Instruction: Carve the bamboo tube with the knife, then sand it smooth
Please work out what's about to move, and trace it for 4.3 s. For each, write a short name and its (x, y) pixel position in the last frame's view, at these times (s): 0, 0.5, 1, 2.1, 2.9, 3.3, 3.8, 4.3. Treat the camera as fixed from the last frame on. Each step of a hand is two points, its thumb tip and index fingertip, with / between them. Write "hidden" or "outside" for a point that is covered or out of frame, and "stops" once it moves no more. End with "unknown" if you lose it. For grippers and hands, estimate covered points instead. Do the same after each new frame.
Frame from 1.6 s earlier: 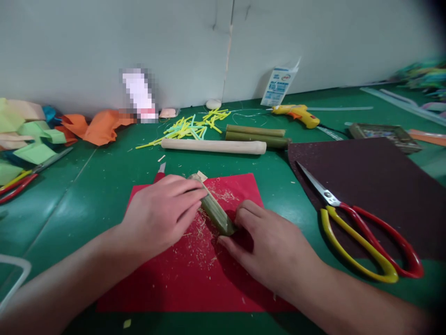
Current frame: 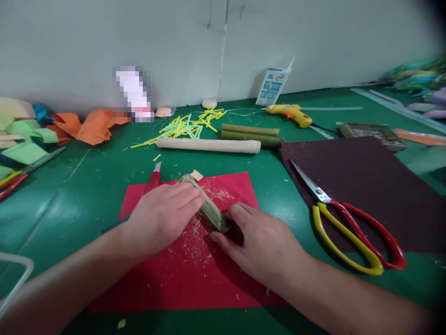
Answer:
blue-backed sandpaper strip: (118, 223) (128, 227) (121, 222) (115, 222) (131, 239) (124, 231) (127, 240) (112, 221)
left hand: (196, 209)/(208, 201) (197, 212)/(208, 205) (201, 215)/(211, 207) (199, 216)/(209, 208) (204, 222)/(214, 214) (204, 222)/(214, 213) (201, 221)/(211, 211) (195, 209)/(205, 199)

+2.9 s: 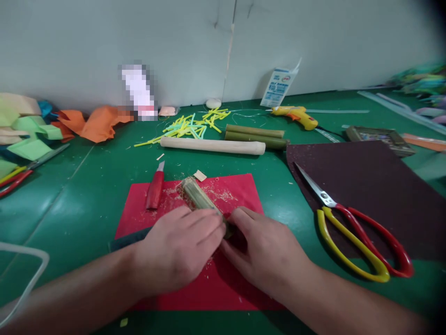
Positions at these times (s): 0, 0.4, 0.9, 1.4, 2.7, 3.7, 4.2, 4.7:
blue-backed sandpaper strip: (134, 237) (127, 230) (129, 239) (115, 219) (133, 237) (131, 242) (136, 242) (133, 233)
left hand: (207, 222)/(217, 214) (207, 222)/(216, 213) (204, 221)/(214, 212) (198, 209)/(208, 200) (205, 222)/(216, 212) (209, 231)/(220, 219) (217, 240)/(228, 227) (209, 223)/(221, 214)

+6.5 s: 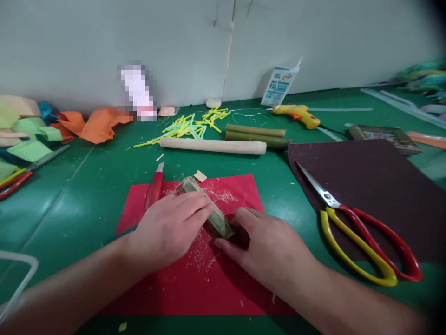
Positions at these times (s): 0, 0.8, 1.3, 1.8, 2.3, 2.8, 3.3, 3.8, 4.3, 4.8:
green bamboo tube with a rectangular cutout: (214, 212) (207, 203) (208, 200) (211, 206) (210, 202) (209, 205) (208, 202) (212, 210) (211, 203) (212, 204)
blue-backed sandpaper strip: (127, 232) (135, 240) (136, 241) (126, 229) (128, 238) (131, 241) (134, 244) (123, 235) (128, 241) hidden
left hand: (198, 208)/(209, 199) (215, 233)/(228, 222) (216, 231)/(228, 221) (205, 219)/(215, 209) (208, 224)/(218, 214) (202, 213)/(211, 204) (210, 224)/(220, 213) (203, 220)/(215, 210) (206, 229)/(218, 216) (195, 207)/(206, 196)
right hand: (222, 236)/(236, 231) (230, 229)/(238, 227) (230, 229)/(237, 227) (224, 231)/(235, 227) (225, 231)/(234, 226) (222, 231)/(234, 226) (225, 230)/(233, 226) (224, 234)/(234, 226) (225, 235)/(236, 231) (228, 230)/(236, 224)

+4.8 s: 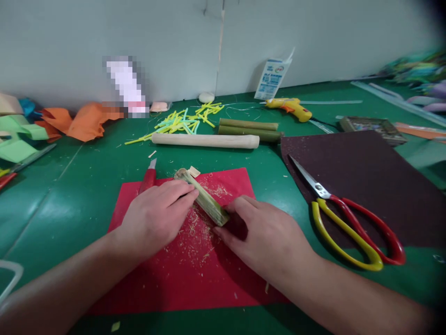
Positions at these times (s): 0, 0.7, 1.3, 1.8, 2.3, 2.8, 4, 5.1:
blue-backed sandpaper strip: hidden hidden (116, 229) (120, 236) hidden hidden (113, 224) (117, 238)
left hand: (188, 203)/(199, 192) (182, 193)/(192, 181) (195, 209)/(206, 199) (202, 215)/(212, 204) unknown

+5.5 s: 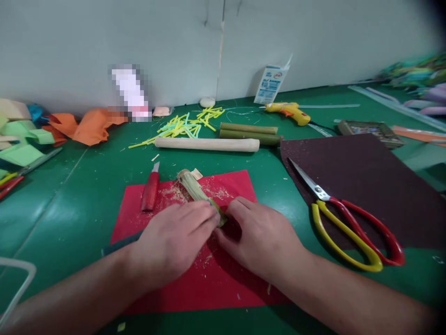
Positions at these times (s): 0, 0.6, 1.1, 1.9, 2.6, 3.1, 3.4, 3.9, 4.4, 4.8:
green bamboo tube with a rectangular cutout: (202, 197) (209, 207) (200, 205) (200, 209) (200, 213) (208, 217) (208, 219) (208, 215) stops
blue-backed sandpaper strip: (124, 243) (120, 234) (143, 209) (178, 171) (183, 180) (186, 186) (189, 188) (185, 184) (188, 186) (106, 228)
left hand: (201, 213)/(213, 204) (196, 208)/(208, 198) (177, 190)/(188, 179) (168, 187)/(179, 172) (143, 184)/(153, 171) (180, 203)/(189, 188) (184, 198)/(192, 189) (185, 202)/(195, 192) (183, 199)/(193, 189) (184, 205)/(197, 195)
right hand: (220, 224)/(230, 222) (219, 227)/(230, 223) (221, 211)/(226, 204) unknown

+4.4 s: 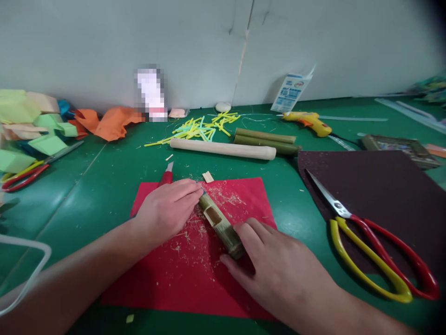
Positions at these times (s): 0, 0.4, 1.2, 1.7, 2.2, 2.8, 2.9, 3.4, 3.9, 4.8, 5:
green bamboo tube with a rectangular cutout: (220, 223) (221, 221) (222, 221) (221, 219) (221, 218) (223, 220) (223, 218) (223, 216) (224, 218) (217, 213) (217, 213)
blue-backed sandpaper strip: (202, 190) (124, 223) (132, 222) (130, 226) (202, 189) (130, 232) (207, 192) (207, 190) (209, 195) (137, 248) (136, 244)
left hand: (197, 202)/(207, 193) (197, 208)/(210, 199) (198, 209)/(210, 200) (198, 209)/(210, 200) (197, 209)/(208, 199) (198, 210)/(211, 201) (197, 210)/(211, 201) (197, 210)/(211, 201) (198, 209)/(212, 199) (188, 177)/(190, 177) (192, 178)/(190, 182)
right hand: (230, 252)/(235, 240) (231, 245)/(241, 247) (228, 244)/(240, 245) (230, 242)/(239, 242) (232, 242)/(241, 239) (233, 241)/(245, 242) stops

